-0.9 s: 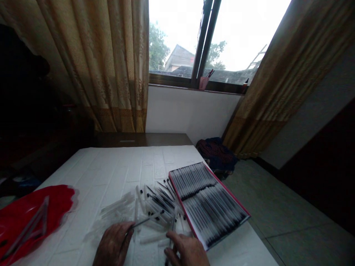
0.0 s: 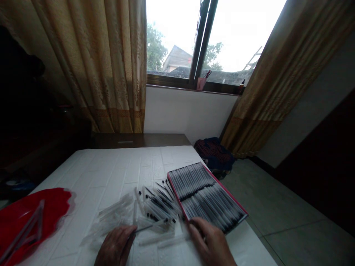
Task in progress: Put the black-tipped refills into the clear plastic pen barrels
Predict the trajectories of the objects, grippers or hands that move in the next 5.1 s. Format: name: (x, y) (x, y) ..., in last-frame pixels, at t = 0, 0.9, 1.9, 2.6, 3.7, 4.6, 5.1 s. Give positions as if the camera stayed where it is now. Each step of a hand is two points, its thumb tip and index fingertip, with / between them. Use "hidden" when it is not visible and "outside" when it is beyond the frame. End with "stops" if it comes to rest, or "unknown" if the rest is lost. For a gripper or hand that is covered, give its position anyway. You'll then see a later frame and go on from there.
clear pen with black refill: (149, 226) (149, 232) (148, 233) (148, 233) (148, 232) (148, 228) (148, 227)
left hand: (131, 240)/(136, 228) (133, 244)/(136, 234) stops
right hand: (191, 228)/(186, 226) (168, 227)/(166, 227) (166, 226)/(162, 228) (165, 221)/(163, 230) (166, 225)/(163, 226) (173, 210)/(169, 209) (171, 211)/(166, 211)

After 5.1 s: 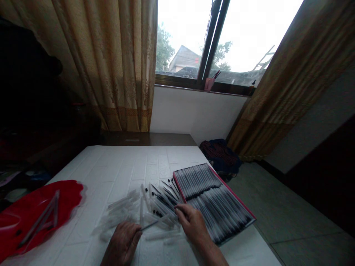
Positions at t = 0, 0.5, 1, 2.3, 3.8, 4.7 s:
clear pen with black refill: (155, 222) (157, 223) (188, 201) (157, 226) (215, 220) hidden
left hand: (140, 236)/(142, 230) (141, 237)/(142, 230) (131, 227)/(131, 218) (140, 236)/(139, 242) (124, 220)/(128, 209) (141, 235)/(142, 217)
right hand: (178, 209)/(172, 209) (172, 214)/(171, 222) (189, 199)/(189, 201) (173, 212)/(171, 218) (218, 218)/(214, 220) (173, 232)/(167, 233)

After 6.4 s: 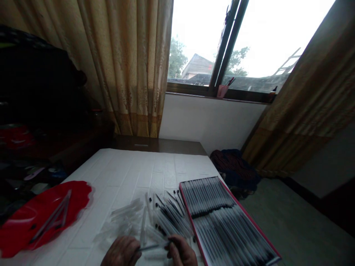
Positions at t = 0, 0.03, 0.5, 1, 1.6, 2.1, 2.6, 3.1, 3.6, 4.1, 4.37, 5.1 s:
clear pen with black refill: hidden hidden (152, 249) (152, 249) (155, 249) (156, 245) (157, 243) (157, 244) (157, 244) (155, 241) (156, 240) (161, 239)

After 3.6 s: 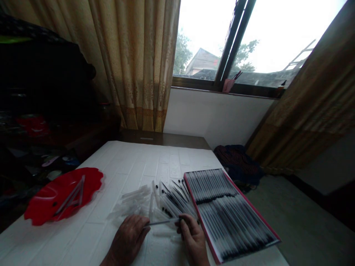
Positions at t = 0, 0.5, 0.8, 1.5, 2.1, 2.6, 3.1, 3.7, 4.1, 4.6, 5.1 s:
clear pen with black refill: (164, 222) (163, 218) (164, 218) (168, 217) (180, 208) (169, 218) (164, 224) (180, 203) (180, 206) (184, 214) (223, 222)
left hand: (148, 229)/(150, 223) (147, 227)/(149, 221) (147, 228)/(149, 221) (145, 226)/(148, 219) (139, 221)/(139, 211) (148, 230)/(150, 223) (148, 232)/(149, 227) (143, 224)/(145, 220) (142, 219)/(144, 208) stops
right hand: (182, 221)/(179, 217) (185, 215)/(185, 209) (185, 215)/(183, 210) (189, 214)/(187, 213) (191, 211)/(193, 208) (173, 218)/(169, 221) (178, 219)/(173, 222) (193, 209)/(192, 206) (186, 211)/(183, 207) (190, 219)/(186, 214) (226, 227)/(223, 223)

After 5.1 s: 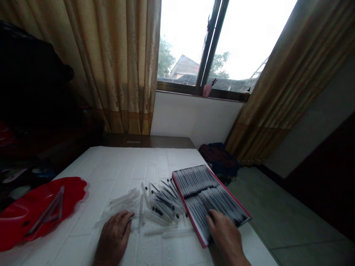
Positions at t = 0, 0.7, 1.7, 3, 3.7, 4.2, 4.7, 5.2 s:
clear pen with black refill: hidden hidden (181, 217) (151, 231) stops
left hand: (129, 223)/(133, 214) (130, 223)/(133, 214) (136, 229)/(137, 216) (135, 236)/(136, 230) (135, 239)/(137, 231) stops
right hand: (210, 216)/(208, 213) (208, 224)/(203, 218) (194, 225)/(187, 220) (168, 228)/(167, 227) (170, 227)/(170, 223) stops

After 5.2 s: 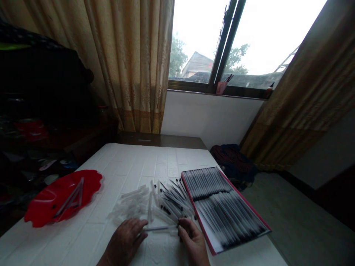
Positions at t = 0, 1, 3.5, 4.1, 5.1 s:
clear pen with black refill: (160, 228) (161, 229) (154, 229) (165, 222) (181, 213)
left hand: (145, 234)/(146, 225) (144, 233)/(146, 228) (146, 237)/(144, 234) (140, 225)/(140, 239) (137, 222)/(142, 215)

